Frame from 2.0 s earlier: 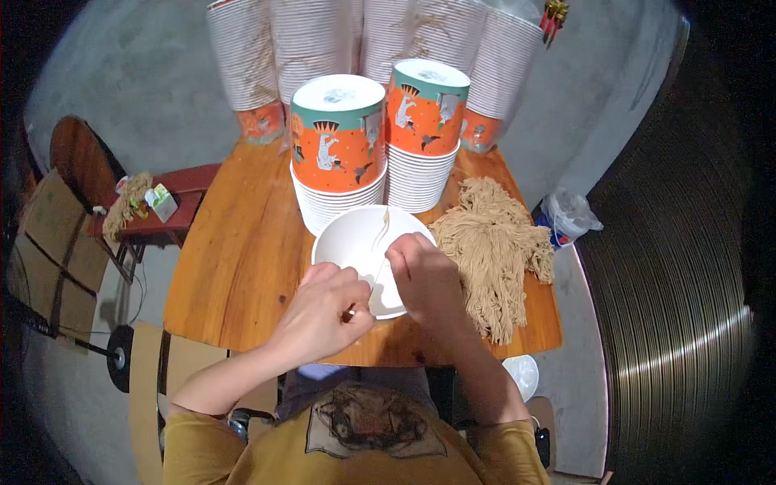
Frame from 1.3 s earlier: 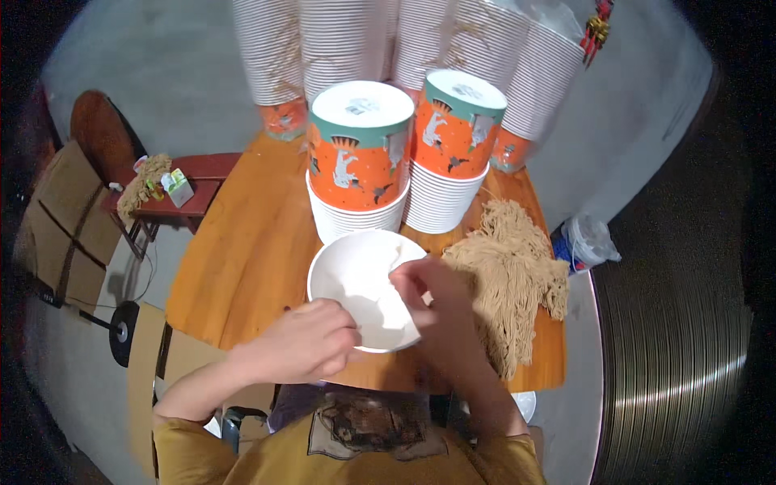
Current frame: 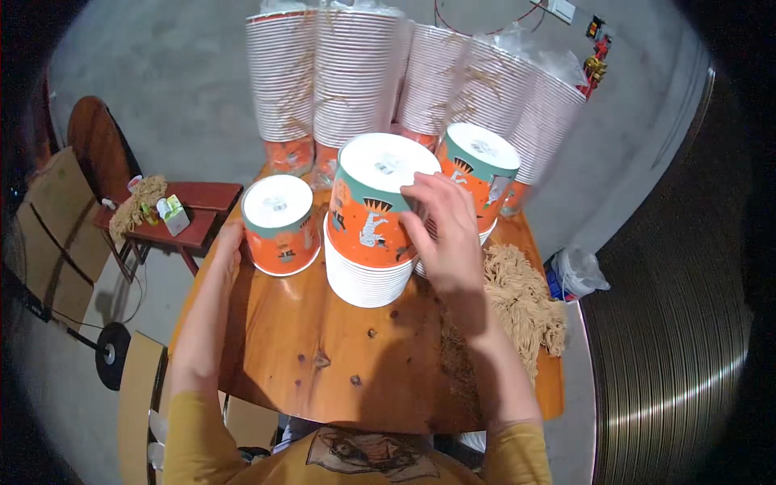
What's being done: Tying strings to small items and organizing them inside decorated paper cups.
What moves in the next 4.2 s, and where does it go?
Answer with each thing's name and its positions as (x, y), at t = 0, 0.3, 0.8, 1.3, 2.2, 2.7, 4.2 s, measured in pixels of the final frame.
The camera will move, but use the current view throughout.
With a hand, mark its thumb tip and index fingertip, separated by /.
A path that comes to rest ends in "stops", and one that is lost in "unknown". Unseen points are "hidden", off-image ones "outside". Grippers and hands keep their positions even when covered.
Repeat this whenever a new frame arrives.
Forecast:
orange Halloween paper bucket: (380, 201) (378, 203) (414, 129) (411, 301) (384, 323) stops
piece of tan twine: hidden hidden hidden hidden hidden (381, 418) (400, 366)
left hand: (246, 222)/(253, 224) (303, 259)/(279, 233) (354, 268)/(323, 221) (397, 361)/(402, 341) (398, 435)/(414, 394) (363, 422)/(353, 413) (393, 370)/(400, 348)
right hand: (410, 216)/(413, 192) (410, 196)/(414, 187) (497, 147)/(498, 134) (480, 334)/(480, 322) (398, 422)/(403, 414) (394, 423)/(398, 418) (399, 367)/(412, 364)

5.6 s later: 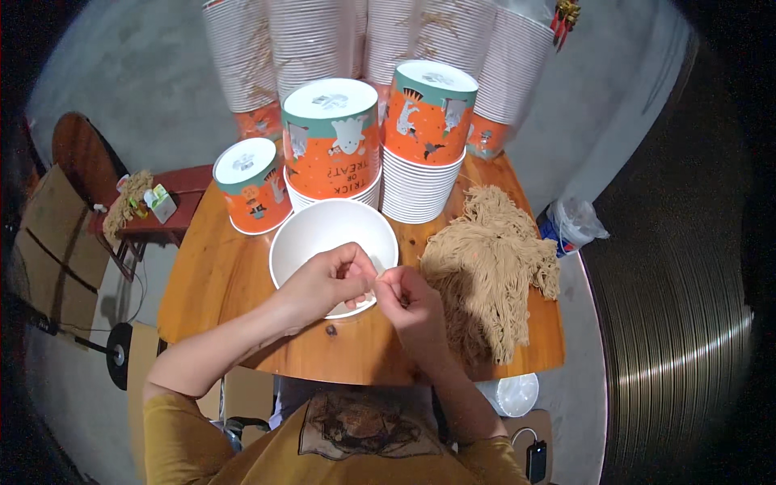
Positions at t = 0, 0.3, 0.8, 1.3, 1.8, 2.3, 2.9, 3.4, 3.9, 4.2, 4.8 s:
orange Halloween paper bucket: (333, 255) (342, 254) (340, 253) (342, 254) (339, 256) (325, 265) (317, 268) (335, 265) (334, 263) (338, 266) (345, 260)
piece of tan twine: (377, 280) (386, 276) (385, 273) (388, 275) (395, 280) (373, 282) (374, 270) (396, 265) (403, 274) (394, 291) (390, 283)
left hand: (371, 283)/(370, 282) (382, 284)/(384, 279) (380, 281)/(382, 276) (380, 284)/(381, 280) (381, 278)/(386, 275) (366, 302)/(375, 296) (371, 291)/(371, 298) (386, 281)/(388, 287) (379, 290)/(383, 277) (388, 301)/(389, 282) (383, 287)/(395, 252)
right hand: (380, 286)/(384, 290) (388, 284)/(395, 285) (389, 281)/(394, 283) (391, 279)/(395, 284) (405, 289)/(403, 285) (386, 251)/(370, 257) (390, 248)/(375, 245) (396, 292)/(404, 284) (419, 300)/(420, 279) (406, 296)/(406, 264) (395, 290)/(404, 283)

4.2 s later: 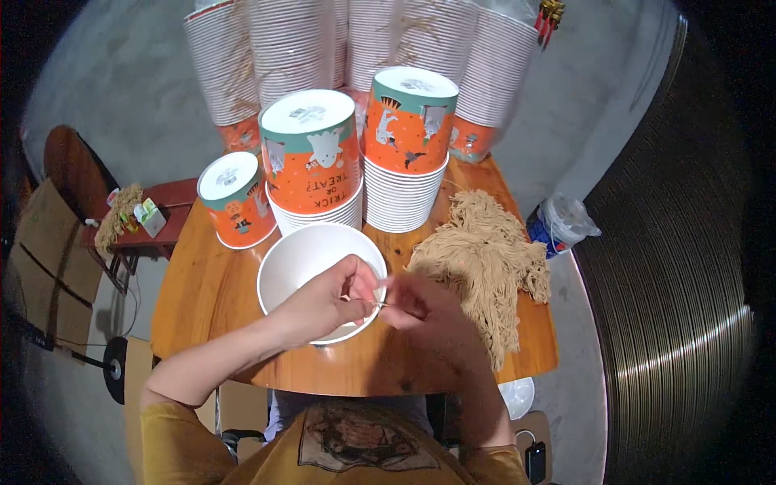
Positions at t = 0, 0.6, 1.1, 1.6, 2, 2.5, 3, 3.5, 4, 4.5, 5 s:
orange Halloween paper bucket: (321, 280) (328, 274) (330, 276) (332, 275) (333, 276) (336, 275) (338, 274) stops
piece of tan twine: (380, 303) (375, 295) (382, 296) (393, 301) (389, 300) (391, 304) (389, 301) (391, 299) (390, 295) (394, 296) (393, 301)
left hand: (373, 313)/(374, 294) (368, 299)/(379, 264) (374, 305)/(375, 299) (380, 307)/(382, 293) (375, 307)/(387, 288) (381, 301)/(377, 296) (381, 305)/(383, 286) (380, 299)/(385, 270) (384, 299)/(386, 269) (388, 293)/(390, 265) (388, 293)/(383, 260)
right hand: (391, 307)/(390, 275) (380, 301)/(389, 295) (385, 305)/(393, 297) (392, 305)/(400, 302) (391, 306)/(398, 307) (391, 306)/(400, 308) (393, 307)/(399, 306) (398, 301)/(401, 303) (397, 292)/(395, 291) (406, 302)/(410, 294) (408, 305)/(402, 297)

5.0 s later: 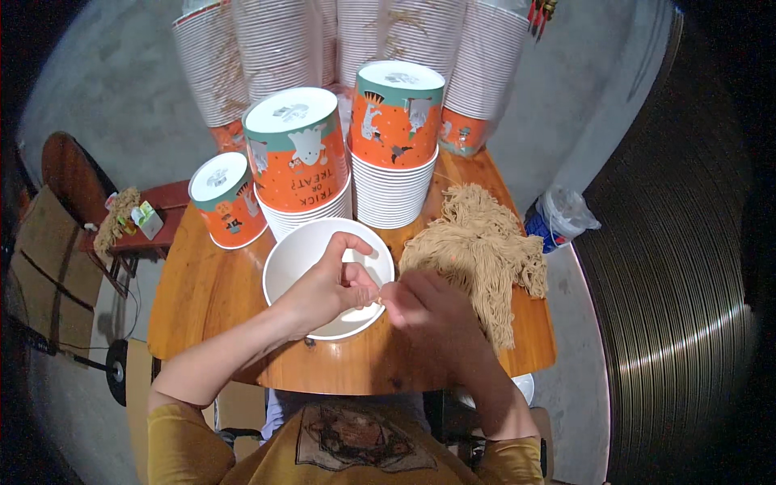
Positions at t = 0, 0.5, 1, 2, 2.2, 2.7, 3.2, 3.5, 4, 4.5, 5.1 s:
orange Halloween paper bucket: (329, 276) (329, 277) (329, 276) (329, 275) (331, 276) (330, 276) (331, 275) (329, 273) (342, 291) (336, 278) (332, 278)
piece of tan twine: (380, 298) (378, 300) (382, 297) (388, 298) (392, 299) (392, 303) (387, 308) (388, 314) (332, 320) (330, 283) (326, 291)
left hand: (374, 290)/(369, 257) (377, 293)/(369, 253) (378, 292)/(369, 253) (371, 304)/(373, 296) (375, 304)/(374, 298) (374, 304)/(371, 298) (372, 304)/(367, 299) (369, 324)/(356, 312) (305, 345)/(304, 336) (317, 321)/(319, 311) (306, 346)/(311, 333)
right hand: (396, 302)/(389, 295) (392, 305)/(398, 298) (392, 305)/(399, 299) (401, 299)/(401, 294) (400, 302)/(400, 290) (392, 309)/(403, 297) (392, 320)/(402, 309) (411, 332)/(414, 322) (341, 299)/(344, 293) (342, 278)/(350, 277) (337, 272)/(348, 273)

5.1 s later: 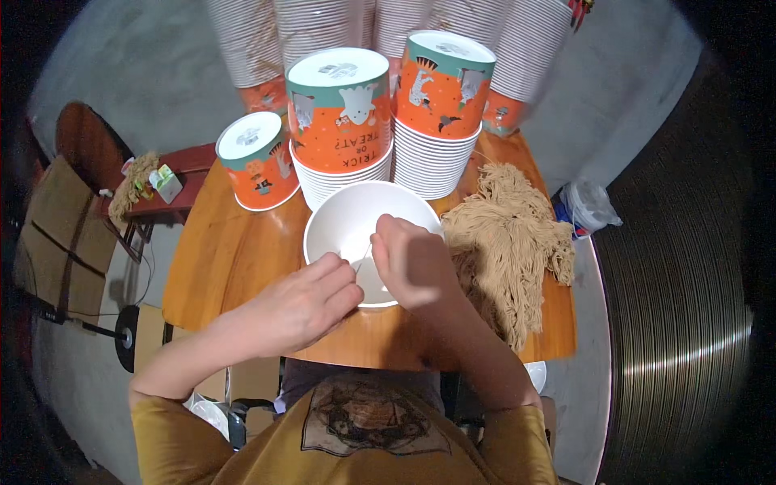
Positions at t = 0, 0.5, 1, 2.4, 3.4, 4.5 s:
orange Halloween paper bucket: (372, 244) (333, 250) (341, 247) stops
piece of tan twine: (364, 257) (392, 207) (400, 261) (387, 205) (389, 210) (372, 194)
left hand: (341, 314)/(348, 300) (277, 228)/(291, 218) (398, 270)/(398, 238) (347, 281)/(342, 270) (333, 269)/(341, 259) (357, 283)/(373, 253)
right hand: (378, 238)/(388, 239) (487, 199)/(473, 194) (433, 193)/(410, 176) (406, 278)/(408, 278) (371, 287)/(372, 282) (387, 275)/(391, 275)

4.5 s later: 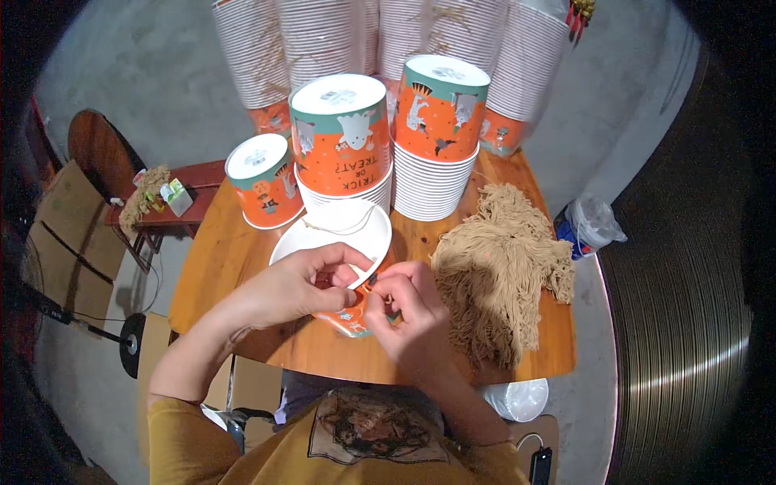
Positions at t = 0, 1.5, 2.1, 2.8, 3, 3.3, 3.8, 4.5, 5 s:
orange Halloween paper bucket: (338, 267) (355, 262) (360, 266) (367, 267) (367, 267) (372, 268) stops
piece of tan twine: (367, 217) (384, 229) (392, 230) (422, 259) (421, 267) (405, 298) (420, 286) stops
left hand: (351, 301)/(368, 273) (396, 273)/(399, 264) (403, 278)/(408, 276) (423, 290)/(419, 293) (423, 289)/(419, 294) (421, 287)/(423, 289) (413, 290)/(419, 275) (408, 293)/(411, 284) (409, 294)/(406, 284)
right hand: (382, 294)/(385, 294) (401, 289)/(409, 286) (430, 270)/(425, 264) (439, 269)/(439, 265) (433, 300)/(438, 291) (418, 303)/(424, 302) (430, 296)/(432, 291) (424, 293)/(432, 291) (425, 291)/(431, 294)

